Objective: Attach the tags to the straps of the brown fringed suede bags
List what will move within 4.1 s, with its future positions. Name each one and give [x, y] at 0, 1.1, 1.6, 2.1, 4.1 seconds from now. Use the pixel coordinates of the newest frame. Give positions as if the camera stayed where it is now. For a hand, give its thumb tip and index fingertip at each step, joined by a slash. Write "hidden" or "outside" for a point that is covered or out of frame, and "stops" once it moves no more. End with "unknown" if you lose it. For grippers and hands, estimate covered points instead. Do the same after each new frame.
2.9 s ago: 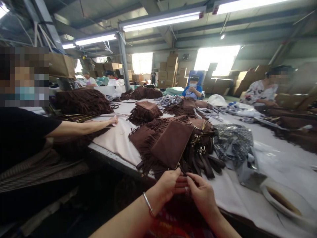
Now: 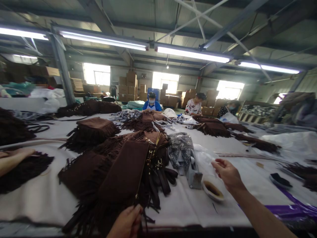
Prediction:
brown fringed suede bag: [124, 172] [125, 180] [124, 177] [125, 178] [143, 186]
small translucent white tag: [207, 162] hidden outside outside outside
left hand: [141, 203]/[141, 212] [134, 227]/[136, 235] [141, 218]/[138, 229] [138, 221]/[139, 229] [114, 190]/[115, 193]

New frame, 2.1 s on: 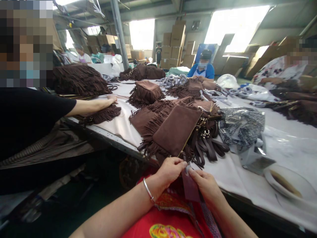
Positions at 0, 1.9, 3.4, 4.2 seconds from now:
brown fringed suede bag: [177, 131] [195, 142] stops
small translucent white tag: [190, 184] [178, 169] [174, 159] [172, 160]
left hand: [189, 163]/[188, 169] [169, 137]/[169, 139] [173, 158]/[178, 160] [173, 162]/[173, 163]
right hand: [189, 170]/[187, 178] [173, 151]/[173, 155] [177, 157]/[175, 161] [176, 159]/[177, 162]

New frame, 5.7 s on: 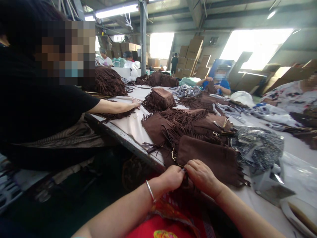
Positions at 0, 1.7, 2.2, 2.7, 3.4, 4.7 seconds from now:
small translucent white tag: [184, 170] [186, 169] [186, 169] [186, 170] [184, 171] [184, 177]
left hand: [185, 172]/[185, 180] [191, 166]/[186, 175] [190, 166]/[186, 175] [188, 168]/[186, 178] [184, 174]/[185, 179] [186, 178]/[185, 181]
right hand: [188, 173]/[187, 174] [286, 169]/[282, 173] [283, 190]/[280, 194] [251, 191]/[248, 193] [184, 169]/[189, 178] [187, 176]/[186, 177]

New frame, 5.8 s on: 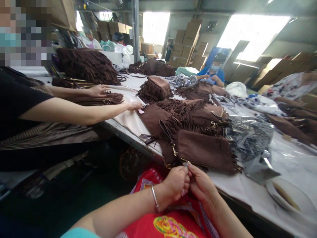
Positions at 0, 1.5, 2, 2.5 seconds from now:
brown fringed suede bag: [205, 151] [221, 124] [192, 123] [195, 122]
left hand: [188, 166]/[188, 175] [181, 169]/[180, 172] [195, 179]/[198, 181] [199, 156]/[198, 161]
right hand: [188, 163]/[186, 167] [228, 128]/[223, 123] [197, 179]/[192, 179] [205, 180]/[201, 179]

